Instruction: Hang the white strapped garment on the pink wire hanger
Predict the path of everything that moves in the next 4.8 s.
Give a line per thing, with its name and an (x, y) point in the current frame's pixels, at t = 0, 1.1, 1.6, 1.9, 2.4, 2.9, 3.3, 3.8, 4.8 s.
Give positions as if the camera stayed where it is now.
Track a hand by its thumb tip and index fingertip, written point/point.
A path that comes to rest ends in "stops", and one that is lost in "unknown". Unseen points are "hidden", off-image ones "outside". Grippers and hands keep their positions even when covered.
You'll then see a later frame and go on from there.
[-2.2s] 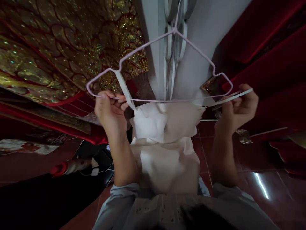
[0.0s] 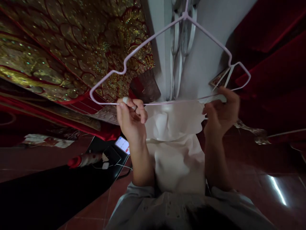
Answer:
pink wire hanger: (179, 66) (183, 65) (188, 64) (188, 64) (187, 65) (185, 66) (180, 66) (184, 65) (181, 67)
white strapped garment: (175, 144) (176, 143) (177, 146) (174, 145) (169, 146) (169, 146) (173, 147) (178, 145) (171, 146)
left hand: (119, 96)/(130, 107) (125, 93)/(135, 102) (128, 92)/(137, 103) (126, 100)/(128, 96) (130, 98)/(114, 84) (111, 86)/(101, 78) (124, 97)/(128, 102) (126, 98)/(132, 104) (114, 108)/(130, 105)
right hand: (205, 104)/(213, 88) (237, 90)/(286, 55) (196, 112)/(212, 88) (187, 113)/(194, 93) (186, 113)/(194, 93) (184, 114)/(190, 96) (203, 109)/(218, 91) (235, 75)/(244, 73) (182, 114)/(180, 103)

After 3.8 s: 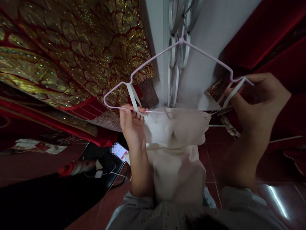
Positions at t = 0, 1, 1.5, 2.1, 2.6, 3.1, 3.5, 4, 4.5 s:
white strapped garment: (175, 152) (167, 153) (169, 154) (171, 154) (173, 150) (173, 152) (170, 154) (166, 153) (169, 152)
left hand: (127, 106)/(131, 111) (115, 117)/(130, 113) (123, 112)/(131, 110) (128, 111)/(134, 117) (125, 111)/(131, 115) (130, 109)/(134, 114) (129, 108)/(135, 112) (124, 101)/(114, 92) (117, 97)/(123, 100)
right hand: (224, 89)/(232, 87) (179, 122)/(177, 111) (177, 123)/(174, 112) (208, 98)/(212, 104) (263, 91)/(281, 75) (265, 110)/(291, 94) (193, 116)/(195, 109) (193, 115)/(195, 109) (189, 119)/(191, 111)

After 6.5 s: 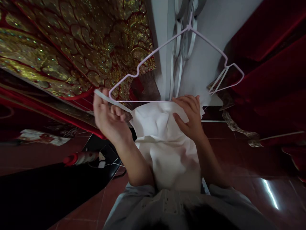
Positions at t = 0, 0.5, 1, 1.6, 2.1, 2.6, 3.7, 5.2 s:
pink wire hanger: (182, 68) (185, 67) (181, 68) (181, 68) (182, 68) (184, 68) (189, 68) (181, 69)
white strapped garment: (167, 143) (172, 142) (171, 143) (171, 142) (171, 142) (173, 141) (171, 145) (173, 145)
left hand: (99, 99)/(100, 91) (133, 96)/(135, 93) (124, 94)/(131, 104) (122, 94)/(128, 103) (119, 92)/(130, 103) (124, 95)/(131, 103) (152, 99)/(136, 79) (124, 92)/(131, 101)
right hand: (174, 114)/(171, 101) (210, 101)/(220, 84) (211, 93)/(214, 79) (217, 93)/(226, 85) (227, 85)/(240, 63) (254, 82)/(281, 67) (195, 111)/(214, 90) unknown

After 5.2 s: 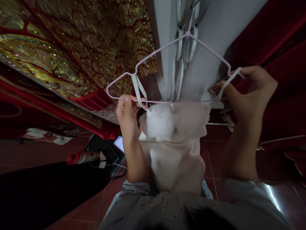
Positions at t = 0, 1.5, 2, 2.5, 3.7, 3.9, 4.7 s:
pink wire hanger: (182, 72) (190, 70) (182, 70) (183, 71) (191, 71) (191, 71) (183, 72)
left hand: (127, 93)/(134, 102) (127, 101)/(117, 95) (138, 99)/(142, 97) (139, 98)/(143, 99) (135, 97)/(127, 84) (129, 81)/(135, 86) (124, 93)/(129, 102)

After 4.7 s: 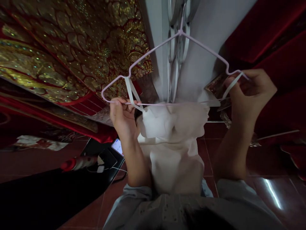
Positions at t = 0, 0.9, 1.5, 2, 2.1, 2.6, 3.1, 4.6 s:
pink wire hanger: (178, 72) (176, 72) (181, 72) (181, 71) (180, 71) (181, 71) (177, 74) (185, 70)
white strapped garment: (172, 146) (172, 145) (171, 146) (166, 147) (168, 146) (168, 146) (172, 147) (162, 148)
left hand: (118, 96)/(123, 105) (117, 97)/(122, 106) (123, 99)/(128, 106) (120, 114)/(124, 107) (99, 110)/(93, 93) (124, 103)/(133, 105) (126, 101)/(135, 110) (96, 105)/(94, 99)
right hand: (225, 83)/(232, 79) (211, 86)/(223, 70) (177, 119)/(176, 101) (172, 120)/(171, 104) (173, 121)/(171, 104) (175, 120)/(171, 105) (209, 106)/(213, 90) (187, 111)/(187, 102)

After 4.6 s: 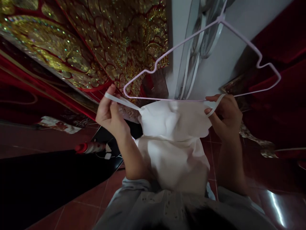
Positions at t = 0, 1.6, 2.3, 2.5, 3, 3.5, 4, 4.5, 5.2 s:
pink wire hanger: (208, 65) (198, 66) (198, 68) (192, 70) (193, 70) (193, 67) (198, 67) (197, 67) (204, 66)
white strapped garment: (173, 144) (183, 144) (186, 145) (183, 145) (180, 145) (181, 145) (185, 145) stops
left hand: (113, 94)/(111, 88) (141, 91)/(145, 99) (143, 92)/(146, 101) (143, 94)/(148, 101) (134, 99)/(141, 96) (150, 92)/(154, 91) (155, 91)/(156, 97) (153, 92)/(155, 98) (158, 92)/(159, 98)
right hand: (203, 109)/(204, 100) (241, 102)/(240, 103) (248, 108)/(296, 88) (190, 115)/(190, 105) (193, 111)/(192, 103) (191, 113)/(189, 102) (228, 96)/(229, 93) (224, 100)/(237, 88) (244, 98)/(250, 91)

